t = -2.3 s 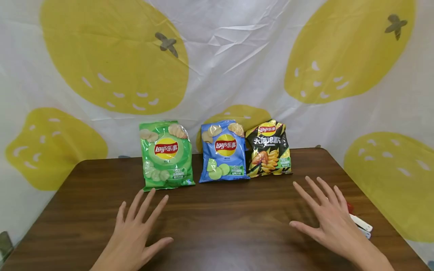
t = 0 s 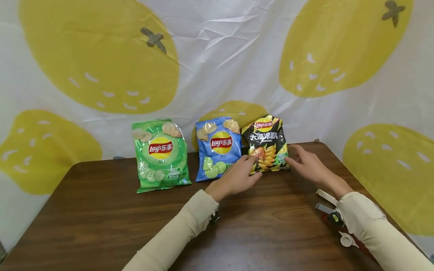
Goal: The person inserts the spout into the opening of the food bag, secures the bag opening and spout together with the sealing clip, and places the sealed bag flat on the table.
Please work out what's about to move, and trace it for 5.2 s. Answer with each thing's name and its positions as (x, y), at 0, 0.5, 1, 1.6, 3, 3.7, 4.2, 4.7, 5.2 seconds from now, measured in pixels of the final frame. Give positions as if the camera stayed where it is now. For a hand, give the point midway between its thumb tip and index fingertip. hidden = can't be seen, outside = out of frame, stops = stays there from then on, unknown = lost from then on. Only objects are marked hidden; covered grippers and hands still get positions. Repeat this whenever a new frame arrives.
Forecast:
black and yellow Lay's chip bag: (265, 145) (266, 144) (271, 144) (278, 140) (230, 174) (218, 192) stops
left hand: (260, 164) (262, 163) (266, 164) (271, 164) (224, 209) (212, 225) (210, 222) (206, 219) (223, 218)
right hand: (285, 150) (282, 148) (285, 153) (292, 152) (254, 190) (240, 205) (240, 202) (248, 193) (276, 192)

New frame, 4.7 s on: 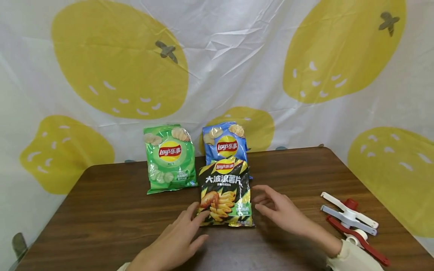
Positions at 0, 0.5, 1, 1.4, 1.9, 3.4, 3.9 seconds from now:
red sealing clip: (357, 238) (357, 238) (357, 238) (357, 238) (348, 229) (236, 214) (239, 213)
white spout with white cap: (357, 238) (357, 238) (357, 238) (357, 238) (350, 240) (241, 211) (247, 210)
left hand: (213, 218) (229, 216) (259, 217) (267, 218) (264, 214) (230, 208) (232, 207)
right hand: (253, 194) (280, 192) (318, 204) (341, 219) (347, 232) (243, 211) (243, 209)

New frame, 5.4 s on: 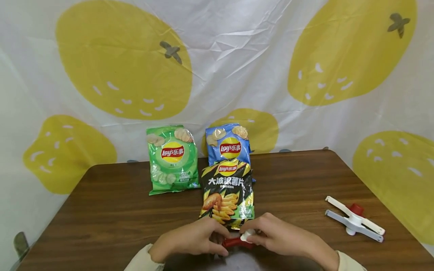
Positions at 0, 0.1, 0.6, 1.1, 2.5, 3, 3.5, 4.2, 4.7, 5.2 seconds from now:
black and yellow Lay's chip bag: (228, 193) (228, 193) (228, 193) (228, 193) (227, 194) (227, 195) (227, 196) (226, 191) (225, 188) (223, 186)
white spout with white cap: (248, 236) (249, 237) (248, 238) (246, 243) (251, 175) (248, 180) (248, 184) (249, 189) stops
left hand: (233, 243) (233, 244) (224, 236) (223, 235) (211, 166) (207, 166) (209, 169) (209, 163) (206, 164) (209, 167)
right hand: (243, 233) (244, 234) (244, 233) (245, 235) (252, 165) (249, 170) (251, 174) stops

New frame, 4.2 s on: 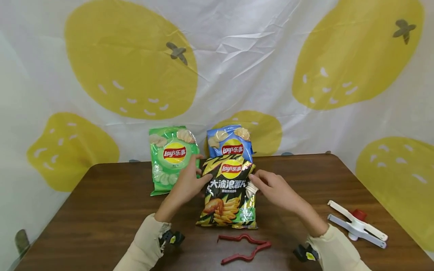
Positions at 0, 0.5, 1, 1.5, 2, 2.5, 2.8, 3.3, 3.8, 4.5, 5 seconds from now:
black and yellow Lay's chip bag: (229, 192) (228, 188) (226, 186) (228, 187) (229, 189) (233, 187) (236, 188) (235, 190) (236, 192) (233, 195) (226, 193)
white spout with white cap: (252, 189) (255, 187) (254, 187) (267, 170) (257, 171) (256, 172) (254, 175) (252, 178) (250, 181) (248, 181) (238, 172)
left hand: (211, 163) (209, 165) (212, 167) (214, 170) (216, 171) (246, 178) (248, 176) (247, 182) (243, 184) (238, 182) (232, 175)
right hand: (253, 179) (254, 178) (253, 178) (267, 163) (258, 166) (255, 168) (254, 169) (251, 173) (249, 177) (245, 180) (255, 185)

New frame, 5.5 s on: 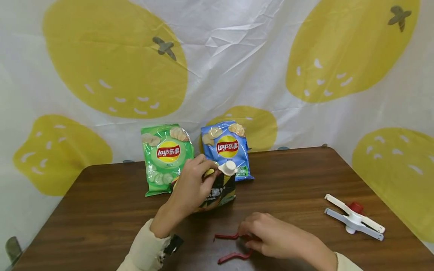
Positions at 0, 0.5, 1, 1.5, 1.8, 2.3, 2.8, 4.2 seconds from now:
black and yellow Lay's chip bag: (216, 190) (215, 191) (216, 191) (216, 191) (218, 192) (224, 200) (227, 204) (235, 205)
red sealing clip: (241, 246) (241, 241) (247, 230) (265, 199) (262, 189) (253, 185) (250, 190) (249, 197)
white spout with white cap: (229, 168) (228, 168) (228, 169) (229, 170) (231, 171) (240, 178) (248, 186) (255, 193)
left hand: (222, 171) (222, 171) (222, 172) (222, 173) (224, 174) (231, 180) (235, 186) (244, 188)
right hand: (244, 236) (249, 245) (254, 233) (266, 206) (263, 196) (257, 195) (255, 193) (252, 190)

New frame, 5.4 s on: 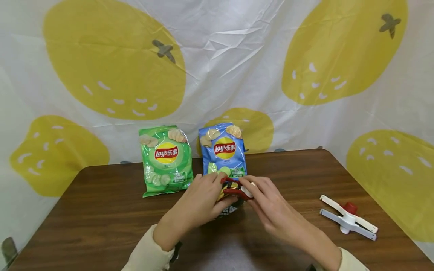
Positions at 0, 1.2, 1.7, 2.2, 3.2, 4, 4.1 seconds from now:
black and yellow Lay's chip bag: (229, 204) (233, 200) (234, 202) (234, 202) (235, 198) (240, 188) (240, 188)
red sealing clip: (240, 193) (250, 184) (251, 186) (250, 187) (251, 186) (263, 169) (263, 170)
white spout with white cap: (247, 190) (257, 185) (258, 187) (259, 190) (258, 186) (269, 169) (270, 169)
left hand: (233, 188) (236, 183) (241, 178) (244, 181) (240, 176) (225, 171) (225, 175)
right hand: (244, 186) (250, 180) (250, 184) (247, 185) (248, 184) (263, 169) (262, 167)

